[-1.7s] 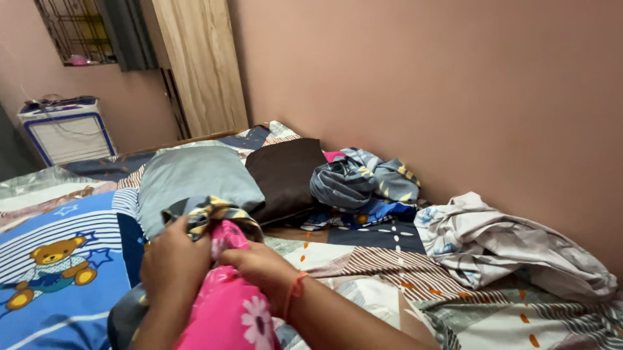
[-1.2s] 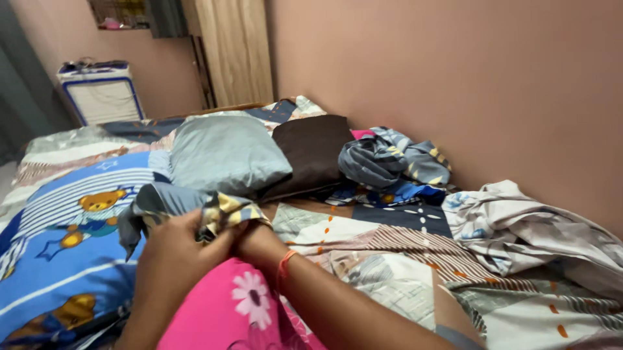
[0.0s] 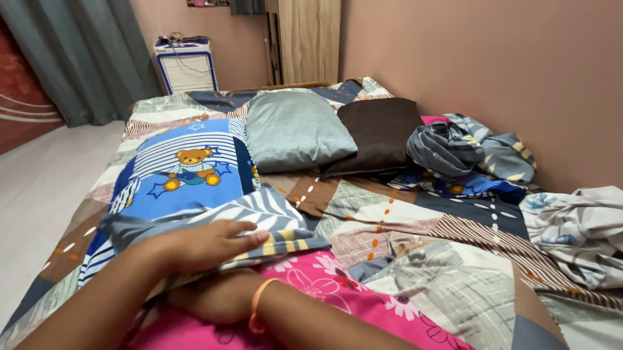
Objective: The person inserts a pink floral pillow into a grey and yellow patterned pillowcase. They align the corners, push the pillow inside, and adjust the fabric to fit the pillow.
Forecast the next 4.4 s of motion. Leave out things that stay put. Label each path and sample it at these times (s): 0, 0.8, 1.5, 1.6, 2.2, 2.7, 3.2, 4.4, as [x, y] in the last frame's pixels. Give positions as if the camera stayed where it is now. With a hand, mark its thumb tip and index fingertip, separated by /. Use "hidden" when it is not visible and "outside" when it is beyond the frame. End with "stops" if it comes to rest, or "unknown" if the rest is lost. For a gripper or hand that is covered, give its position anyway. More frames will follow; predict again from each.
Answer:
pink floral pillow: [302, 311] [267, 321] [276, 311] [281, 312] [399, 269] [421, 275] [440, 270] [433, 299]
grey and yellow leaf-patterned pillowcase: [219, 228] [211, 250] [212, 247] [210, 248] [308, 191] [362, 214] [366, 208] [368, 220]
left hand: [266, 242]/[253, 230] [295, 255]/[288, 243] [292, 259]/[288, 248] [295, 259]/[289, 247] [353, 182]/[334, 155] [410, 214]/[400, 197] [416, 189]/[423, 178] [465, 224]/[447, 201]
right hand: [174, 296]/[164, 291] [287, 267]/[284, 260] [305, 267]/[298, 264] [305, 258]/[305, 249] [357, 173]/[361, 158] [420, 210]/[431, 195] [440, 214]/[426, 222] [436, 233]/[427, 232]

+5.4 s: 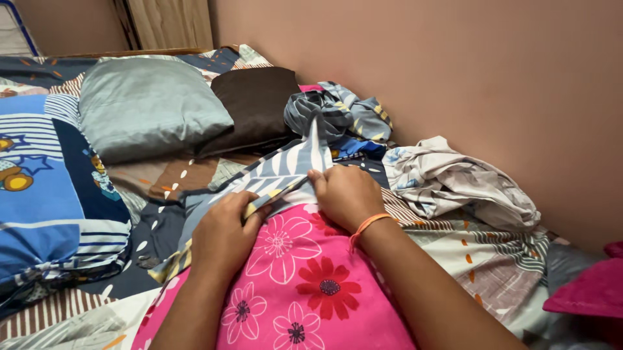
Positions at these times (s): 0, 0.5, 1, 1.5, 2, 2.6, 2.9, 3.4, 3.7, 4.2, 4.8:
pink floral pillow: [287, 282] [281, 291] [303, 257] [299, 262] [287, 280] [290, 270] [265, 298] [275, 298] [281, 287] [291, 278] [300, 268]
grey and yellow leaf-patterned pillowcase: [248, 190] [259, 185] [260, 195] [252, 197] [238, 191] [239, 192] [240, 193] [216, 211] [211, 217] [219, 211] [229, 201]
left hand: [265, 208]/[254, 201] [232, 236]/[230, 229] [178, 271]/[169, 264] [165, 247]/[168, 243] [139, 263]/[143, 240] [136, 255]/[145, 248] [150, 259]/[154, 250] [220, 256]/[197, 218] [258, 225]/[261, 197] [282, 197]/[282, 182] [313, 189]/[280, 182]
right hand: [311, 173]/[323, 190] [234, 250]/[238, 211] [191, 264]/[201, 262] [153, 264]/[134, 247] [163, 282]/[144, 283] [157, 253]/[163, 255] [175, 258]/[165, 259] [272, 210]/[260, 211] [278, 218]/[278, 202] [309, 187]/[317, 195] [299, 185]/[323, 187]

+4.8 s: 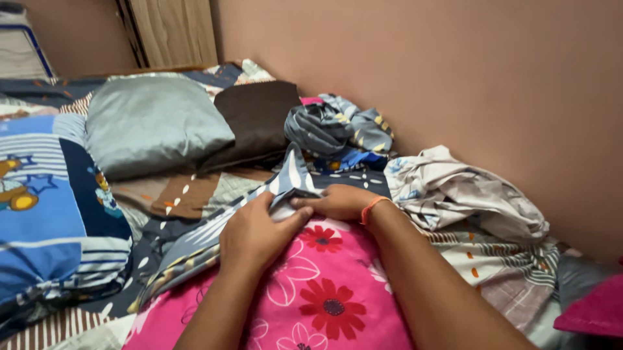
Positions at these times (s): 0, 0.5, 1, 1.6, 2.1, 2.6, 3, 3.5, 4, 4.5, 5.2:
pink floral pillow: [297, 292] [285, 270] [263, 276] [194, 272] outside outside [73, 334] [97, 326] [65, 342] outside outside
grey and yellow leaf-patterned pillowcase: [224, 224] [181, 157] [56, 180] [60, 193] [85, 225] [77, 237] [83, 240] [81, 247] [27, 259] [23, 256] [41, 264]
left hand: [308, 210]/[275, 203] [238, 201]/[221, 151] [69, 224]/[79, 185] [45, 208]/[62, 188] outside outside outside/[33, 205] [45, 258]/[47, 239] [22, 306]/[29, 270] [46, 295]/[65, 268] [56, 304]/[78, 277]
right hand: [295, 205]/[322, 205] [240, 185]/[225, 181] [156, 213]/[110, 200] [71, 231]/[98, 193] outside outside outside outside [122, 265]/[141, 234] [80, 297]/[90, 271] [68, 339]/[86, 316]

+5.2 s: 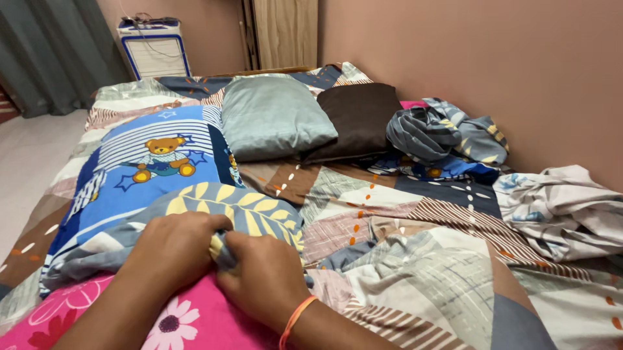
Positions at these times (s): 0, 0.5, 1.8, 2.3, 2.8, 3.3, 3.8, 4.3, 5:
pink floral pillow: [180, 321] [203, 332] [416, 287] [414, 310] [413, 306] [412, 306] [435, 305] [446, 286] [459, 269]
grey and yellow leaf-patterned pillowcase: [209, 214] [210, 218] [370, 195] [375, 195] [374, 188] [364, 207] [364, 205] [379, 193] [405, 155]
left hand: [214, 247]/[226, 230] [218, 237]/[238, 211] [344, 247]/[342, 211] [320, 253]/[326, 238] [323, 260]/[330, 235] [342, 264]/[336, 259] [441, 223]/[406, 167] [432, 214]/[421, 196] [413, 163]/[397, 161]
right hand: [226, 274]/[235, 260] [302, 256]/[300, 242] [409, 197]/[395, 183] [357, 241]/[345, 225] [355, 251]/[360, 245] [414, 213]/[404, 194] [431, 211]/[437, 199] [487, 222]/[496, 233] [444, 204]/[421, 198]

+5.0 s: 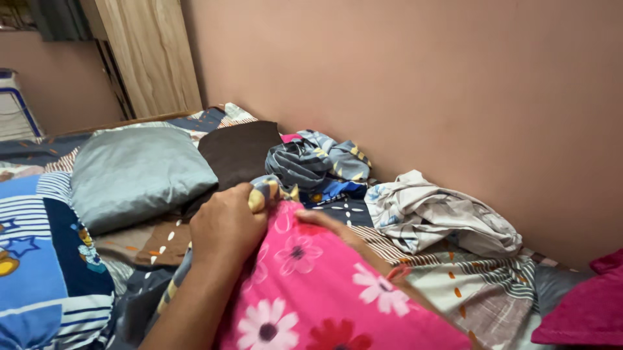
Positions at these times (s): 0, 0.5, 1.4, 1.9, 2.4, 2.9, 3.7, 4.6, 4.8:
pink floral pillow: [321, 292] [255, 283] [94, 324] outside outside outside outside outside outside
grey and yellow leaf-patterned pillowcase: [258, 194] [236, 174] [136, 230] [111, 276] [84, 283] [89, 278] [77, 287] [57, 289] [61, 289]
left hand: [266, 201]/[253, 201] [229, 189]/[225, 170] [111, 250]/[99, 219] [46, 304]/[76, 273] outside/[14, 312] [85, 337]/[76, 298] [62, 349]/[70, 316] [105, 329]/[113, 317] [98, 332]/[106, 320]
right hand: [299, 234]/[284, 231] [240, 220]/[226, 222] [112, 253]/[98, 253] outside outside outside [99, 349]/[108, 340] [138, 340]/[133, 321] [169, 334]/[164, 309]

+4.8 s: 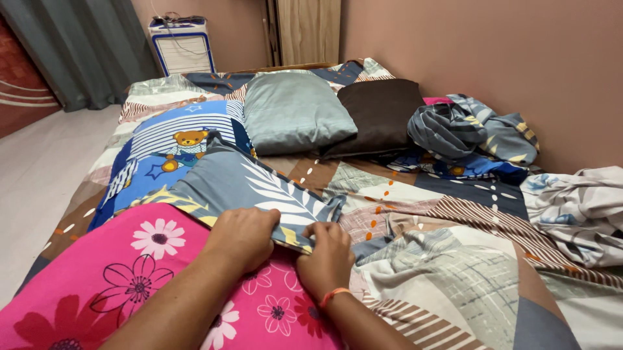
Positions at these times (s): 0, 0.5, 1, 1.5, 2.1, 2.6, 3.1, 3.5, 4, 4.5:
pink floral pillow: [170, 287] [180, 292] [348, 238] [388, 281] [394, 285] [411, 284] [415, 287] [418, 322] [407, 335] [387, 325]
grey and yellow leaf-patterned pillowcase: [243, 192] [254, 197] [327, 122] [344, 202] [347, 205] [343, 204] [336, 200] [379, 210] [376, 207] [362, 209]
left hand: [264, 233]/[269, 226] [256, 221]/[261, 211] [291, 153]/[302, 129] [359, 240]/[358, 227] [400, 211]/[402, 199] [408, 197]/[411, 178] [422, 173]/[425, 164] [480, 224]/[478, 220] [402, 246]/[405, 218] [350, 249]/[345, 240]
right hand: [308, 255]/[306, 233] [319, 246]/[322, 225] [372, 133]/[367, 103] [416, 204]/[405, 193] [422, 206]/[443, 186] [427, 215]/[445, 213] [415, 223]/[415, 210] [417, 229]/[403, 222] [445, 228]/[453, 218] [350, 267]/[346, 236]

